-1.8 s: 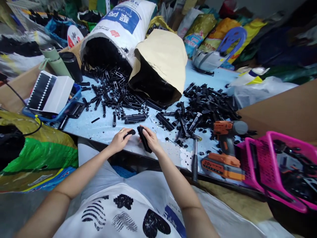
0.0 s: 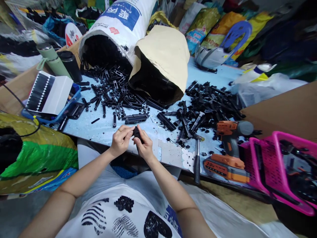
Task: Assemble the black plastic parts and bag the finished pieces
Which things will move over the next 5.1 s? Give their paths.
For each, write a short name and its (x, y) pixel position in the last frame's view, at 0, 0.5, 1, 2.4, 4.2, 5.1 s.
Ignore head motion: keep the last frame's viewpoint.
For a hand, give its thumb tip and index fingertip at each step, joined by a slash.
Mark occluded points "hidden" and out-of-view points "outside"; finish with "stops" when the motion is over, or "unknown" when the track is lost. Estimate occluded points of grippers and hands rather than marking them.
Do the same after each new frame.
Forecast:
black plastic channel body: (138, 136) (146, 138) (140, 135) (147, 144) (139, 140) (139, 143)
short black plastic lever: (133, 134) (137, 141) (136, 136) (139, 142) (132, 147) (132, 147)
long black plastic strip: hidden hidden hidden hidden (183, 135) (154, 153)
left hand: (132, 134)/(136, 129) (135, 144)/(135, 146) (135, 141)/(137, 128) (140, 141)/(137, 148) (136, 149)/(135, 150) (148, 150)/(149, 142)
right hand: (134, 139)/(136, 126) (145, 143)/(145, 129) (140, 142)/(143, 125) (142, 138)/(141, 136) (186, 122)/(188, 122) (154, 156)/(157, 153)

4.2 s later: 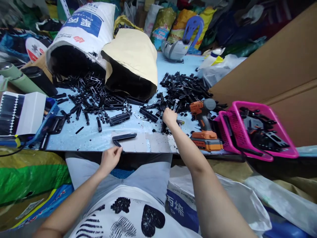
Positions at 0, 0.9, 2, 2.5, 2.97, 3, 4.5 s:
long black plastic strip: (164, 122) (142, 144) (141, 143) (136, 141) (142, 142) (145, 143) (149, 146)
black plastic channel body: (149, 114) (149, 114) (149, 114) (149, 114) (149, 114) (149, 114) (142, 117)
left hand: (124, 146)/(123, 147) (135, 143)/(136, 137) (137, 148)/(134, 139) (135, 147)/(133, 136) (141, 141)/(140, 133) (143, 136)/(142, 130) (118, 136)/(121, 132)
right hand: (163, 110)/(166, 109) (142, 148)/(145, 145) (143, 145)/(145, 143) (142, 140)/(140, 139) (144, 145)/(146, 141) (144, 145)/(146, 141) (145, 119)/(146, 118)

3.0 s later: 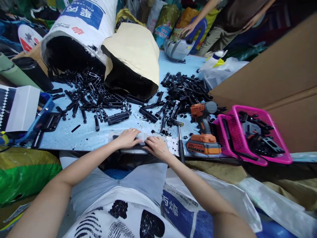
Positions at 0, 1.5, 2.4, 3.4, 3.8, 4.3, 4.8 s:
black plastic channel body: (126, 138) (128, 140) (124, 142) (129, 146) (129, 199) (128, 139) (114, 111)
long black plastic strip: (144, 144) (149, 148) (149, 148) (142, 151) (148, 205) hidden hidden
black plastic channel body: (148, 114) (142, 117) (143, 119) (143, 119) (143, 119) (143, 119) (146, 117)
left hand: (142, 137)/(141, 130) (116, 136)/(119, 132) (122, 147)/(117, 149) (134, 146)/(129, 142) (127, 186)/(130, 189) (134, 149)/(132, 131) (108, 119)/(101, 116)
right hand: (143, 146)/(145, 142) (145, 120)/(146, 118) (117, 141)/(112, 133) (141, 151)/(149, 150) (157, 195)/(152, 191) (136, 124)/(137, 117) (144, 111)/(142, 113)

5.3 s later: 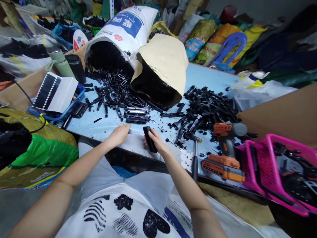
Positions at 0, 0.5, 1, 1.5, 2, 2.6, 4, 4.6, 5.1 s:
black plastic channel body: (150, 139) (148, 141) (147, 144) (150, 137) (151, 136) (149, 134) (151, 138) (150, 133) (150, 130)
short black plastic lever: (127, 130) (137, 136) (128, 117) (140, 138) (144, 136) (145, 131) (146, 136) (147, 130) (147, 127)
left hand: (124, 133)/(127, 130) (139, 137)/(140, 131) (134, 122)/(136, 113) (142, 139)/(145, 134) (143, 139)/(147, 132) (141, 135)/(145, 130) (143, 138)/(146, 131) (143, 134)/(147, 127) (142, 131)/(146, 127)
right hand: (148, 134)/(146, 130) (143, 138)/(142, 128) (145, 142)/(140, 135) (145, 140)/(144, 128) (147, 140)/(146, 127) (147, 138)/(150, 124) (149, 144)/(149, 128) (150, 139)/(153, 123) (149, 138)/(151, 123)

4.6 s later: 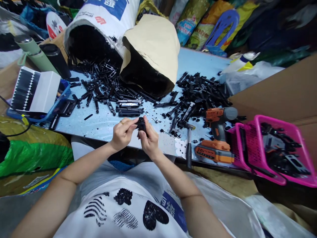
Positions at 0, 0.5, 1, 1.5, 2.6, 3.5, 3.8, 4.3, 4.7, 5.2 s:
black plastic channel body: (142, 126) (141, 122) (140, 127) (141, 125) (136, 130) (145, 133) (141, 132) (137, 131) (136, 133) (138, 138)
short black plastic lever: (137, 124) (137, 120) (135, 124) (137, 122) (132, 133) (136, 134) (135, 134) (133, 132) (133, 132) (131, 140)
left hand: (134, 127)/(139, 120) (134, 125)/(138, 119) (132, 124)/(136, 121) (132, 125)/(137, 116) (129, 126)/(134, 120) (134, 137)/(136, 143) (133, 137)/(134, 129) (134, 134)/(131, 131) (132, 133)/(132, 128) (135, 142)/(134, 140)
right hand: (143, 132)/(145, 115) (142, 131)/(143, 115) (140, 132)/(139, 117) (142, 129)/(145, 113) (136, 134)/(136, 119) (144, 131)/(142, 119) (140, 134)/(138, 125) (136, 131)/(136, 124) (134, 136)/(138, 124) (137, 143)/(137, 130)

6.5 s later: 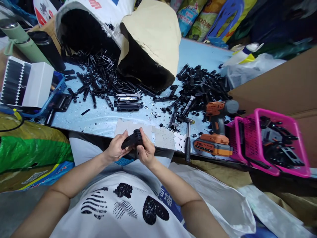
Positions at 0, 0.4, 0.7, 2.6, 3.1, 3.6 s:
black plastic channel body: (138, 139) (135, 131) (141, 134) (133, 130) stops
short black plastic lever: (128, 141) (127, 134) (129, 131) hidden hidden hidden
left hand: (128, 129)/(126, 147) (125, 125)/(126, 142) (131, 133)/(128, 140) (131, 131)/(132, 126) (130, 131)/(131, 126) (129, 130)/(130, 127)
right hand: (138, 146)/(139, 127) (136, 136)/(134, 122) (144, 126)/(144, 120) unknown

